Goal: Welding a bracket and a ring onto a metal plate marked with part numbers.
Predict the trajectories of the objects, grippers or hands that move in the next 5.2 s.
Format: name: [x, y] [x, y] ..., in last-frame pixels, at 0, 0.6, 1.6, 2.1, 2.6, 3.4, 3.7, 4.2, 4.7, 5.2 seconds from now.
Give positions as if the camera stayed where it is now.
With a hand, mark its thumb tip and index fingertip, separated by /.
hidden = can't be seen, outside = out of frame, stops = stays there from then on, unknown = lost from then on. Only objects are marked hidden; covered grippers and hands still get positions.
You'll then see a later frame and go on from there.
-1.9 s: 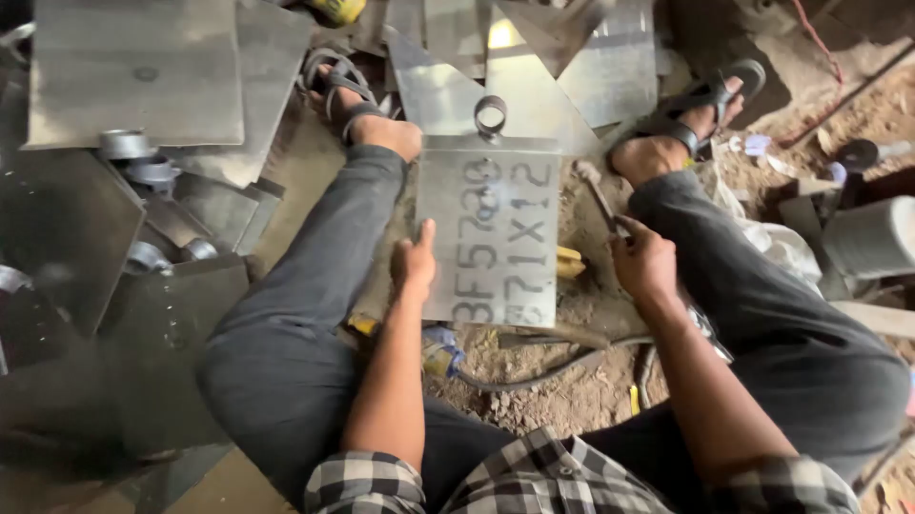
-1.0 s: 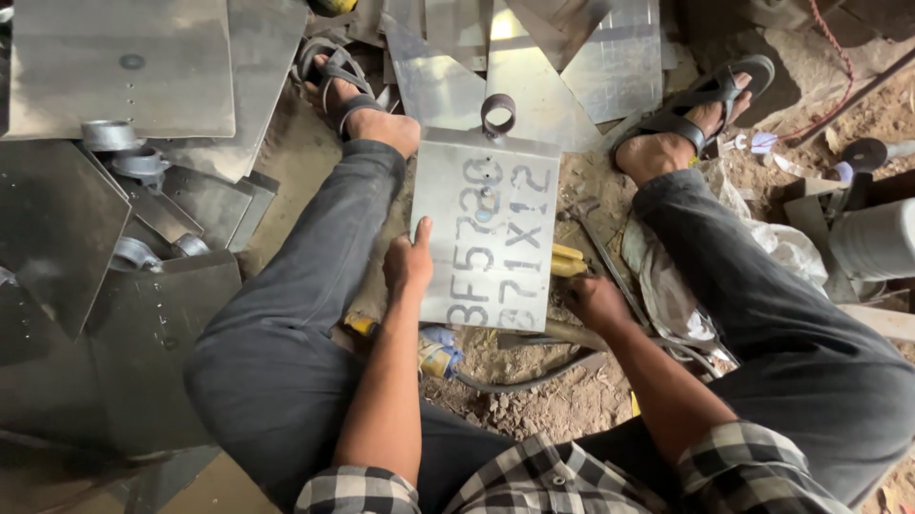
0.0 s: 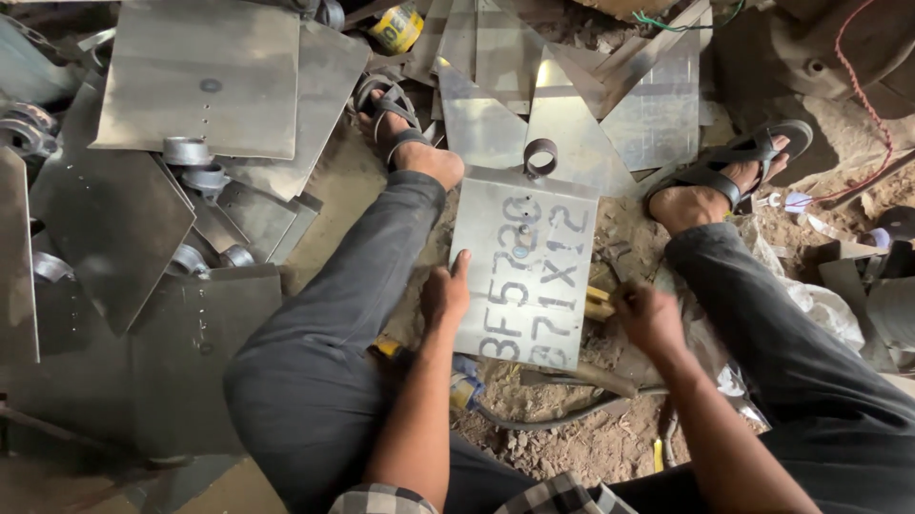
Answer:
right hand: [618, 295]/[616, 297] [532, 192]/[536, 188] [544, 225]/[546, 213] [519, 203]/[529, 198] [576, 216]/[563, 220] [564, 213]/[567, 215] [536, 186]/[546, 189] [545, 203]/[547, 197] [597, 280]/[601, 268] [638, 313]/[643, 302]

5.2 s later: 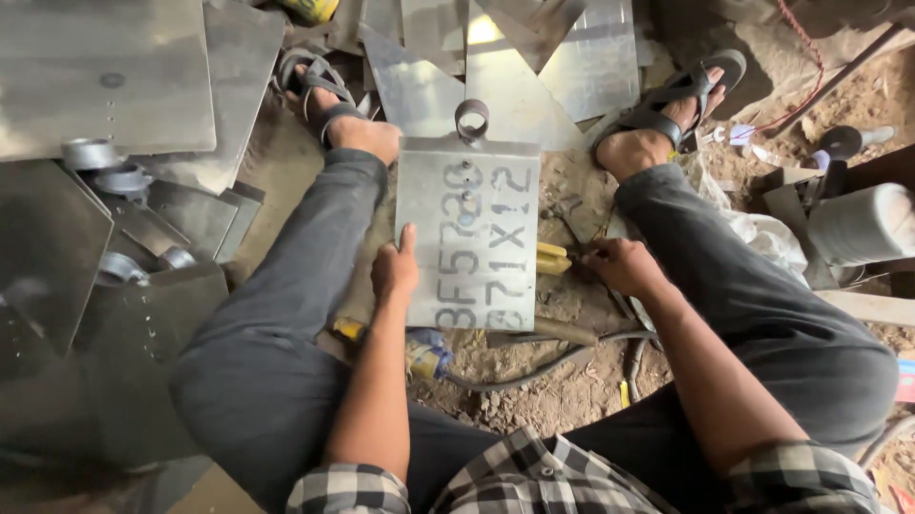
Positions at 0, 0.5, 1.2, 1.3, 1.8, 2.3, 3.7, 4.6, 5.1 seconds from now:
yellow electrode holder wrapped in cloth: [415, 353] [415, 353] [367, 337] [360, 339] [438, 387] [588, 312] [589, 293] [588, 284] [544, 299]
left hand: [412, 225]/[403, 253] [409, 224]/[395, 249] [413, 219]/[410, 248] [411, 222]/[408, 250] [412, 227]/[410, 256] [413, 228]/[411, 255] [578, 309]/[570, 299] [553, 302]/[546, 280] [523, 267]/[510, 245]
right hand: [586, 259]/[591, 247] [548, 324]/[546, 315] [383, 379]/[378, 345] [369, 383]/[365, 347] [447, 404]/[431, 357] [604, 335]/[587, 278] [604, 293]/[578, 283] [578, 299]/[580, 283] [530, 323]/[534, 299]

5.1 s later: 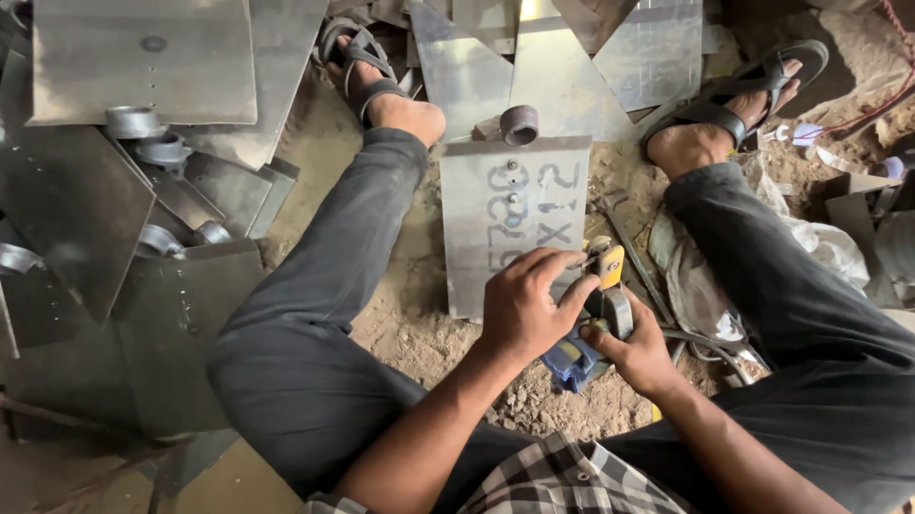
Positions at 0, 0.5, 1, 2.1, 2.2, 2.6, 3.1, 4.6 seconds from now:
yellow electrode holder wrapped in cloth: [603, 311] [607, 312] [607, 312] [611, 309] [613, 308] [638, 304] [647, 307] [560, 187]
left hand: [594, 279]/[580, 255] [574, 266]/[569, 262] [577, 271]/[573, 263] [577, 271]/[566, 257] [569, 263]/[552, 243] [459, 251]/[421, 255] [467, 255]/[455, 280] [443, 230]/[422, 245]
right hand: [584, 334]/[589, 308] [591, 334]/[596, 314] [586, 332]/[593, 312] [587, 330]/[595, 306] [593, 325]/[596, 304] [649, 307]/[631, 309] [689, 304]/[627, 303] [549, 226]/[582, 169]

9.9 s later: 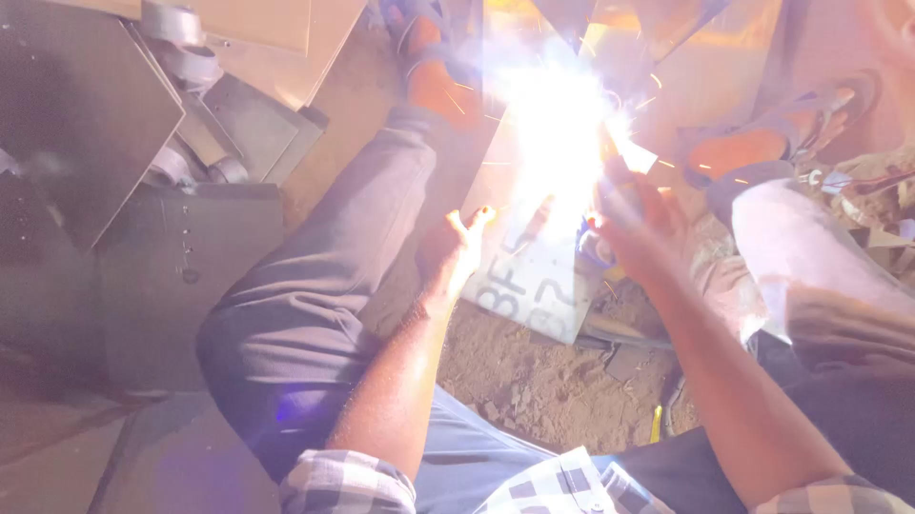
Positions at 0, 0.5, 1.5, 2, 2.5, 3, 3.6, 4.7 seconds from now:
yellow electrode holder wrapped in cloth: [619, 180] [619, 188] [614, 189] [637, 176] [618, 185] stops
left hand: [495, 228]/[475, 225] [486, 210]/[465, 226] stops
right hand: [597, 229]/[614, 192] [600, 220]/[639, 171] [593, 219]/[638, 174] [614, 215]/[658, 165] [597, 220]/[638, 171] stops

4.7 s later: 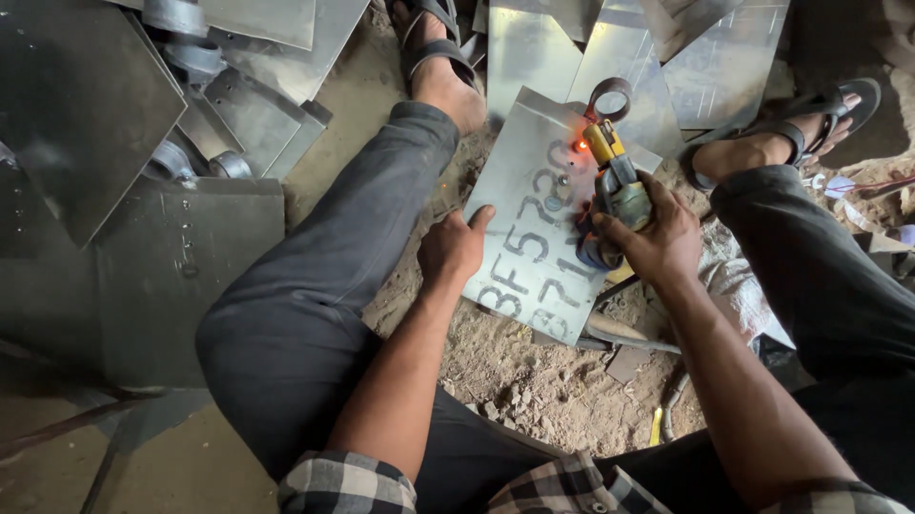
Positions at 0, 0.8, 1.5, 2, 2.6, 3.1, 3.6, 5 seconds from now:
yellow electrode holder wrapped in cloth: [620, 188] [623, 186] [624, 188] [627, 182] [621, 183] [633, 170] [622, 182] [731, 238]
right hand: [600, 221]/[643, 173] [602, 221]/[644, 174] [592, 213]/[628, 177] [606, 219]/[647, 167] [597, 219]/[642, 170] [607, 209]/[651, 157] [596, 217]/[644, 171] [715, 252]/[751, 230]

